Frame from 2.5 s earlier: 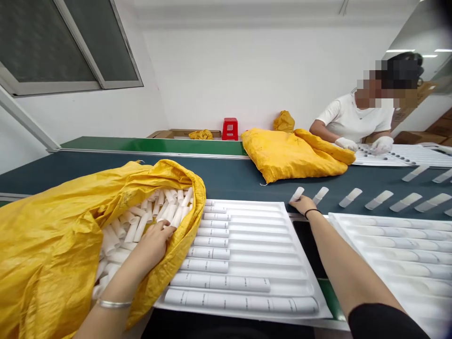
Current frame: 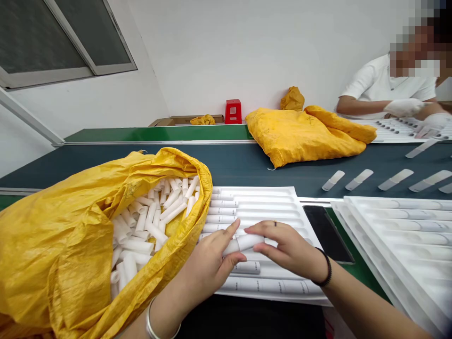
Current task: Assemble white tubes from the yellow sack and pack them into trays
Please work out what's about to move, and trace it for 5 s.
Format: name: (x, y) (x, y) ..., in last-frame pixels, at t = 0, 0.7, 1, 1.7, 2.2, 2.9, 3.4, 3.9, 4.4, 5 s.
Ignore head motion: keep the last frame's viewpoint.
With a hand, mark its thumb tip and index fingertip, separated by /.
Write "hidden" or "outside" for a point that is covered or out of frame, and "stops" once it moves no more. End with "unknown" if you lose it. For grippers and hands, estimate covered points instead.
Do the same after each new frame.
plain white tube: (227, 248) (352, 170) stops
printed white tube cap: (250, 241) (341, 179) stops
plain white tube: hidden (168, 218) (192, 205) (209, 233) (207, 238) hidden hidden (315, 172) (338, 170) (338, 170)
printed white tube cap: (248, 267) (248, 267) (247, 266) (243, 228) (241, 230) (236, 228) (248, 223) (308, 181) (330, 179) (330, 179)
plain white tube: hidden hidden hidden hidden hidden hidden hidden (160, 228) (180, 221) (204, 219)
left hand: (245, 259)/(242, 219) (165, 224)/(169, 218) (198, 220)/(194, 211) (229, 241)/(232, 231) (227, 246)/(232, 232) (225, 242)/(227, 215) (229, 240)/(227, 210) (161, 233)/(159, 222) (184, 221)/(185, 210) (203, 229)/(207, 212)
right hand: (252, 247)/(242, 235) (294, 197)/(297, 203) (264, 273)/(256, 270) (259, 233)/(245, 223) (255, 233)/(244, 223) (253, 231)/(241, 218) (244, 224)/(240, 216) (303, 180)/(309, 181) (235, 205)/(233, 204) (237, 209)/(228, 203)

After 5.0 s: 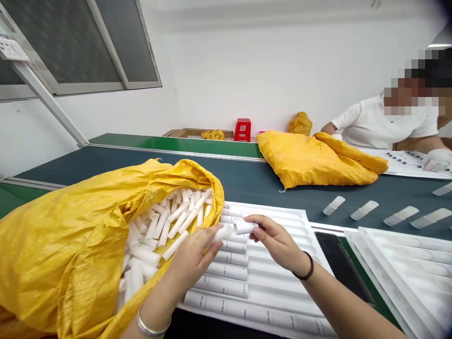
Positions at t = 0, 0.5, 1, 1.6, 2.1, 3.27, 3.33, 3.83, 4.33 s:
plain white tube: (221, 234) (232, 246) (238, 244) (245, 236) hidden (351, 201) stops
printed white tube cap: (244, 227) (252, 241) (253, 241) (259, 232) hidden (342, 209) stops
plain white tube: hidden hidden hidden hidden (183, 238) (224, 246) (224, 247) (243, 234) (323, 198)
printed white tube cap: hidden hidden hidden hidden hidden (244, 240) (244, 240) (257, 230) (316, 207)
left hand: (219, 244)/(223, 227) (237, 255)/(241, 242) (240, 251)/(241, 236) (229, 251)/(233, 225) (179, 247)/(180, 245) (230, 252)/(234, 235) (231, 252)/(235, 233) (225, 255)/(225, 226) (182, 240)/(181, 232)
right hand: (255, 227)/(244, 220) (262, 246)/(249, 233) (256, 238)/(248, 240) (268, 234)/(268, 227) unknown

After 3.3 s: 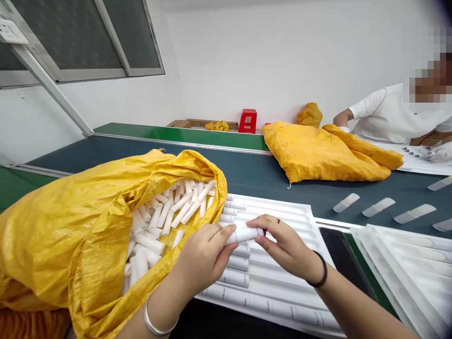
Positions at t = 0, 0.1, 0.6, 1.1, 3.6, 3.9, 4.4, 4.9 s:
plain white tube: (226, 238) (226, 239) (245, 227) (330, 194) hidden hidden hidden hidden
printed white tube cap: (246, 234) (247, 233) (259, 223) (322, 202) hidden hidden hidden hidden
plain white tube: hidden hidden hidden (184, 229) (346, 195) stops
left hand: (232, 245)/(236, 228) (233, 245)/(238, 226) (226, 247)/(227, 218) (184, 230)/(183, 223) (206, 228)/(209, 217) (215, 232)/(217, 220) (217, 235)/(220, 220) (231, 243)/(234, 227)
right hand: (257, 238)/(247, 225) (257, 238)/(247, 226) (268, 223)/(266, 221) (302, 198)/(301, 197) (260, 221)/(258, 221) (252, 224)/(246, 222) (256, 227)/(248, 215) (259, 237)/(248, 225)

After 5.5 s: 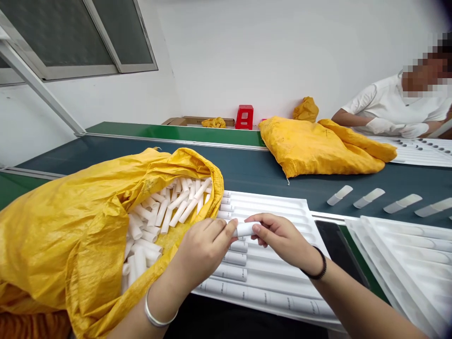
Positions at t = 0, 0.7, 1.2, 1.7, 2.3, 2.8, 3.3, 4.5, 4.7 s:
plain white tube: (227, 232) (317, 186) (343, 190) stops
printed white tube cap: (246, 229) (311, 188) (333, 199) stops
plain white tube: hidden hidden (200, 212) (185, 212) (217, 233) (231, 246) hidden (368, 189) (368, 189)
printed white tube cap: hidden hidden hidden (237, 206) (242, 225) (248, 243) hidden (356, 196) (356, 196)
plain white tube: hidden hidden hidden hidden hidden hidden hidden (209, 222) (217, 230)
left hand: (233, 237)/(239, 222) (187, 211)/(187, 203) (198, 215)/(200, 206) (186, 208)/(179, 202) (229, 237)/(232, 224) (239, 259)/(239, 225) (190, 215)/(191, 207) (219, 224)/(212, 219) (230, 234)/(234, 225)
right hand: (252, 225)/(243, 226) (302, 192)/(305, 189) (263, 204)/(255, 204) (239, 210)/(236, 204) (252, 228)/(241, 218) (247, 249)/(239, 236) unknown

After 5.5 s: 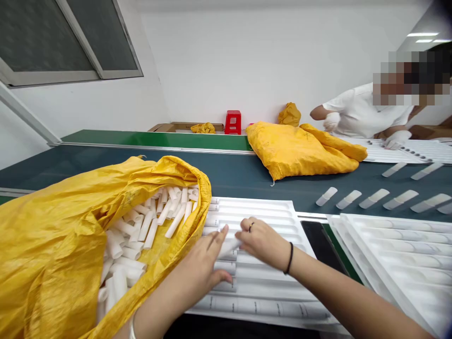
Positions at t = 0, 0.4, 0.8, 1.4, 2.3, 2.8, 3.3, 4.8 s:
plain white tube: (225, 248) (310, 193) stops
printed white tube cap: (238, 240) (302, 200) stops
plain white tube: hidden hidden (188, 228) (209, 241) (215, 241) (227, 248) hidden (346, 195)
printed white tube cap: hidden (227, 254) (228, 256) (233, 236) (237, 236) (242, 247) hidden (337, 203)
plain white tube: hidden hidden hidden hidden hidden hidden (175, 221) (211, 241)
left hand: (222, 257)/(221, 223) (156, 229)/(155, 223) (183, 230)/(187, 223) (212, 248)/(217, 231) (222, 246)/(225, 232) (227, 255)/(237, 226) (164, 229)/(163, 224) (215, 249)/(220, 221)
right hand: (246, 236)/(242, 228) (300, 196)/(303, 198) (235, 256)/(236, 258) (242, 240)/(229, 228) (242, 236)/(234, 230) (243, 255)/(234, 241) unknown

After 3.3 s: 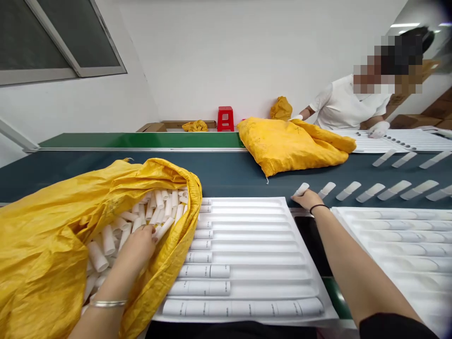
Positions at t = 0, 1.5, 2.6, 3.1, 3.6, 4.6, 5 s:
plain white tube: (162, 229) (187, 257) (200, 253) (220, 230) (234, 225) (298, 203) (298, 203)
printed white tube cap: hidden (220, 247) (228, 242) (238, 228) (253, 223) (314, 205) (314, 205)
left hand: (154, 236)/(153, 231) (204, 257)/(206, 228) (205, 257)/(215, 235) (208, 256)/(206, 227) (152, 247)/(153, 240) (172, 243)/(161, 231) (193, 262)/(196, 246)

